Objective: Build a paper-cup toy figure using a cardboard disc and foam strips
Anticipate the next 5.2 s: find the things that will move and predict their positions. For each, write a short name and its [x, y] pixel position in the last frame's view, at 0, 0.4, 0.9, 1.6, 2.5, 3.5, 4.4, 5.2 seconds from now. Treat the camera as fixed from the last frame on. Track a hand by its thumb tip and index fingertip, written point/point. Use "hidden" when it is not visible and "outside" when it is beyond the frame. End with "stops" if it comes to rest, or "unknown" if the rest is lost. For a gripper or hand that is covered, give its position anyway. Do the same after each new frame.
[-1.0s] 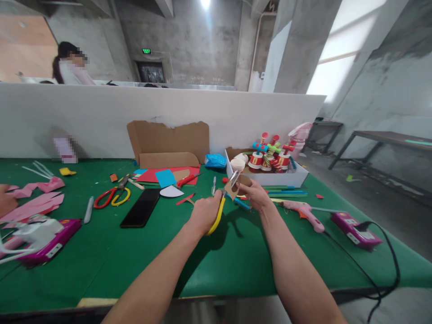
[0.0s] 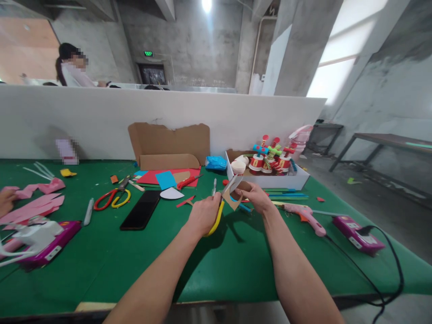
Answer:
scissors with red and yellow handles: [222, 202] [223, 201] [223, 202] [224, 203] [223, 204] [183, 214] [187, 203] [180, 205]
brown cardboard disc: [240, 189] [241, 189] [241, 189] [244, 191] [246, 192] [227, 185] [229, 186] [223, 167]
left hand: [215, 204]/[217, 200] [215, 204]/[217, 201] [216, 206]/[219, 202] [217, 209]/[220, 204] [214, 211]/[219, 205] [176, 221]/[175, 214] [177, 209]/[181, 203] outside
right hand: [234, 191]/[232, 187] [234, 190]/[233, 189] [235, 191]/[234, 189] [238, 194]/[238, 191] [240, 197]/[238, 193] [229, 184]/[233, 183] [230, 185]/[233, 185] [226, 168]/[230, 168]

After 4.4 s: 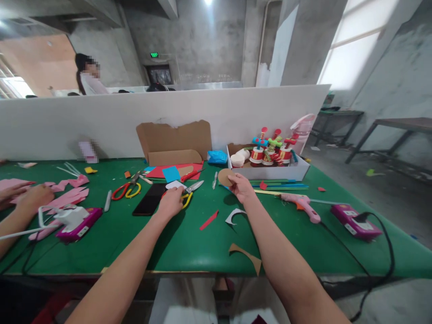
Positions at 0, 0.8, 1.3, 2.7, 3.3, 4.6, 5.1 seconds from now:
brown cardboard disc: [226, 177] [219, 159] [213, 185] [215, 195] stops
left hand: [180, 198]/[183, 193] outside/[301, 315] unknown
right hand: [226, 175]/[230, 176] [222, 159]/[226, 160] [213, 185]/[218, 184] [223, 187]/[224, 193] [231, 180]/[231, 181] [238, 181]/[235, 182] [232, 184]/[231, 182]

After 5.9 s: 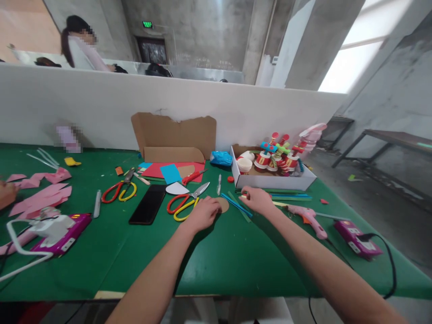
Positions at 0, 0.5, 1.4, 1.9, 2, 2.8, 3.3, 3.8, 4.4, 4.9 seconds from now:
pink hot glue gun: [307, 217] [307, 217] [307, 217] [307, 217] [309, 215] [237, 184] [248, 193] [241, 194] stops
left hand: [216, 210]/[220, 214] [217, 210]/[221, 214] [216, 210]/[220, 214] [215, 211]/[220, 215] [212, 214]/[220, 219] [203, 217]/[217, 211] [205, 213]/[216, 211] [208, 218]/[217, 216] stops
right hand: [241, 198]/[242, 194] [242, 209]/[238, 206] [265, 209]/[263, 211] [313, 222]/[310, 224] [314, 224]/[312, 225] [241, 196]/[238, 189] [247, 200]/[244, 198] [239, 201]/[238, 200] [242, 201]/[241, 202] [243, 203]/[242, 206]

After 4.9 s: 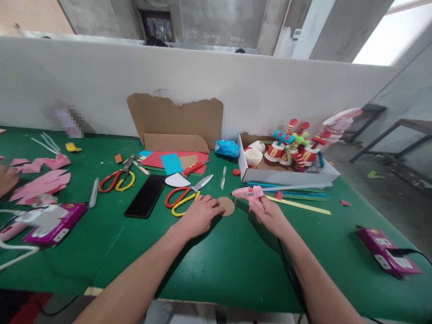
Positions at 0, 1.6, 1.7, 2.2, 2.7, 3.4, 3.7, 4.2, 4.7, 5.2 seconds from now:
pink hot glue gun: [251, 195] [252, 199] [251, 198] [253, 199] [255, 197] [251, 198] [251, 199] [242, 196] stops
left hand: [210, 214]/[223, 212] [211, 214]/[223, 212] [210, 214]/[223, 212] [210, 214]/[223, 212] [211, 214]/[223, 212] [211, 214]/[222, 212] [211, 214]/[222, 213] [210, 221]/[218, 221] stops
right hand: [250, 203]/[248, 205] [250, 206]/[249, 210] [250, 206]/[248, 212] [250, 207]/[255, 217] [253, 204]/[250, 210] [250, 206]/[249, 210] [251, 207]/[250, 207] [241, 204]/[239, 207] stops

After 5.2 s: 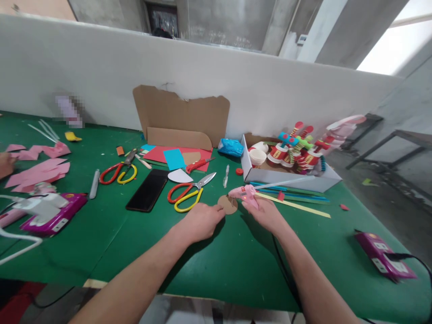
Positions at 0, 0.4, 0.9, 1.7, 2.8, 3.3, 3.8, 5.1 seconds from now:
pink hot glue gun: [246, 193] [243, 194] [243, 194] [243, 201] [241, 201] [242, 202] [243, 202] [257, 202]
right hand: [243, 202]/[240, 205] [242, 201]/[239, 204] [242, 202]/[240, 204] [242, 209]/[240, 213] [240, 209]/[241, 215] [241, 210]/[241, 215] [241, 211]/[240, 215] [258, 211]/[254, 214]

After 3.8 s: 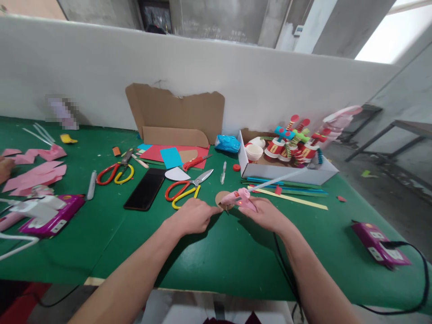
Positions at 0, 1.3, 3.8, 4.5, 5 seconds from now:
pink hot glue gun: [240, 197] [254, 197] [252, 199] [257, 196] [287, 206]
right hand: [238, 206]/[238, 210] [254, 205]/[251, 208] [252, 209]/[246, 206] [255, 202]/[257, 210] [282, 212]/[291, 223]

